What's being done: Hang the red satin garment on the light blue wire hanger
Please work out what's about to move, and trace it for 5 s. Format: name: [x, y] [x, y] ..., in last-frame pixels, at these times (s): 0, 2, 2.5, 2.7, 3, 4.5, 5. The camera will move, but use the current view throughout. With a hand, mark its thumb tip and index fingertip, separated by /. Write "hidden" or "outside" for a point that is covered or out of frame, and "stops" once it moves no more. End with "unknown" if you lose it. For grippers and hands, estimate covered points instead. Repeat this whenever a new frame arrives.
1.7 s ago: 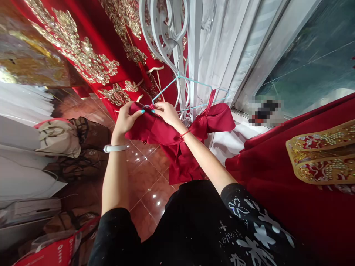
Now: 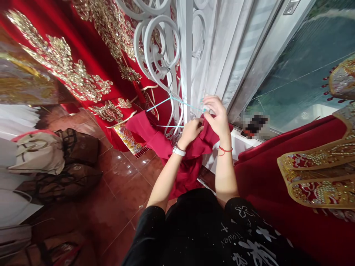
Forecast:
red satin garment: [186, 157] [178, 157] [176, 161] [179, 172] [180, 173] [174, 186] [171, 178]
light blue wire hanger: [173, 112] [170, 121] [168, 119] [168, 119] [168, 119] [168, 131] [169, 126]
left hand: [202, 125]/[205, 123] [127, 117]/[126, 112] unknown
right hand: [207, 112]/[202, 109] [215, 111]/[208, 105] [220, 123]/[218, 126] [216, 136]/[218, 140] [214, 135]/[215, 138] [177, 160]/[176, 149] [184, 157]/[183, 149]

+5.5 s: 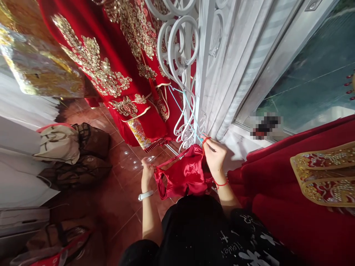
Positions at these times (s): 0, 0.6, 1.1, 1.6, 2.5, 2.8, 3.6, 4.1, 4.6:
red satin garment: [183, 173] [183, 166] [182, 160] [186, 158] [188, 158] [187, 158] [191, 158] [189, 160] [190, 161]
right hand: [205, 141]/[198, 140] [230, 126]/[220, 122] [234, 118]/[222, 118] [228, 118]/[216, 117] [230, 132]/[227, 137] [235, 122]/[236, 118] [226, 108]/[223, 104] [216, 117]/[213, 109] [166, 131]/[161, 124]

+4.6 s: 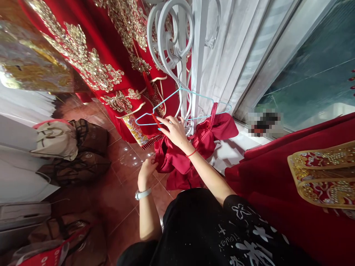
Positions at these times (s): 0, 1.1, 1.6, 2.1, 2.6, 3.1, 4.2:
red satin garment: [186, 159] [184, 157] [181, 157] [181, 155] [184, 155] [188, 151] [193, 148]
left hand: [159, 162]/[157, 159] [158, 122]/[149, 109] [151, 144]/[149, 138] [134, 131]/[135, 129] [160, 113]/[161, 111] [181, 118]/[183, 112] [205, 118]/[207, 110]
right hand: [161, 128]/[155, 121] [163, 129]/[160, 130] [158, 129]/[159, 130] [158, 128]/[158, 130] [163, 129]/[158, 128] [226, 121]/[228, 117] [224, 110]/[222, 105]

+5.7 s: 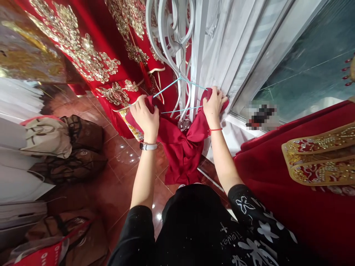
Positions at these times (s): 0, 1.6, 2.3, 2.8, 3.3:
red satin garment: [183, 146] [183, 143] [183, 143] [184, 144] [182, 156]
left hand: [154, 109]/[147, 97] [141, 111]/[146, 98] [134, 111]/[135, 101] [126, 126]/[124, 121] [137, 139]/[137, 134]
right hand: [206, 97]/[209, 90] [216, 93]/[211, 94] [218, 90]/[212, 91] [224, 101]/[218, 97] [215, 121]/[213, 123]

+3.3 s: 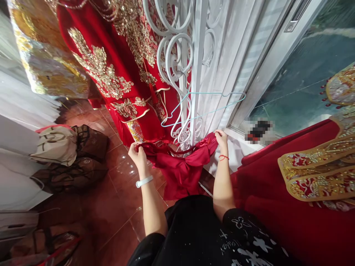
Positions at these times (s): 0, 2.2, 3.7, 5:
light blue wire hanger: [195, 107] [195, 107] [181, 115] [179, 115]
left hand: [140, 148]/[141, 144] [147, 151]/[147, 146] [141, 155]/[142, 150] [147, 151]/[146, 150]
right hand: [214, 133]/[213, 135] [212, 148]/[216, 152] [211, 132]/[208, 131] [208, 131]/[208, 132]

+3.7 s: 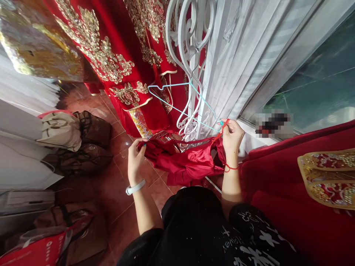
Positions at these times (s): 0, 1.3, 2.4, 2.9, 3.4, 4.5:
red satin garment: [186, 161] [189, 159] [191, 159] [191, 156] [190, 154] [192, 152]
left hand: [146, 146]/[147, 142] [152, 142]/[151, 141] [147, 149]/[146, 149] [147, 135]/[137, 122] [150, 106]/[133, 81] [157, 142]/[158, 139]
right hand: [224, 125]/[219, 123] [219, 124]/[219, 125] [217, 112]/[226, 122] [223, 110]/[220, 111] [226, 108]/[229, 109] [233, 106]/[229, 104]

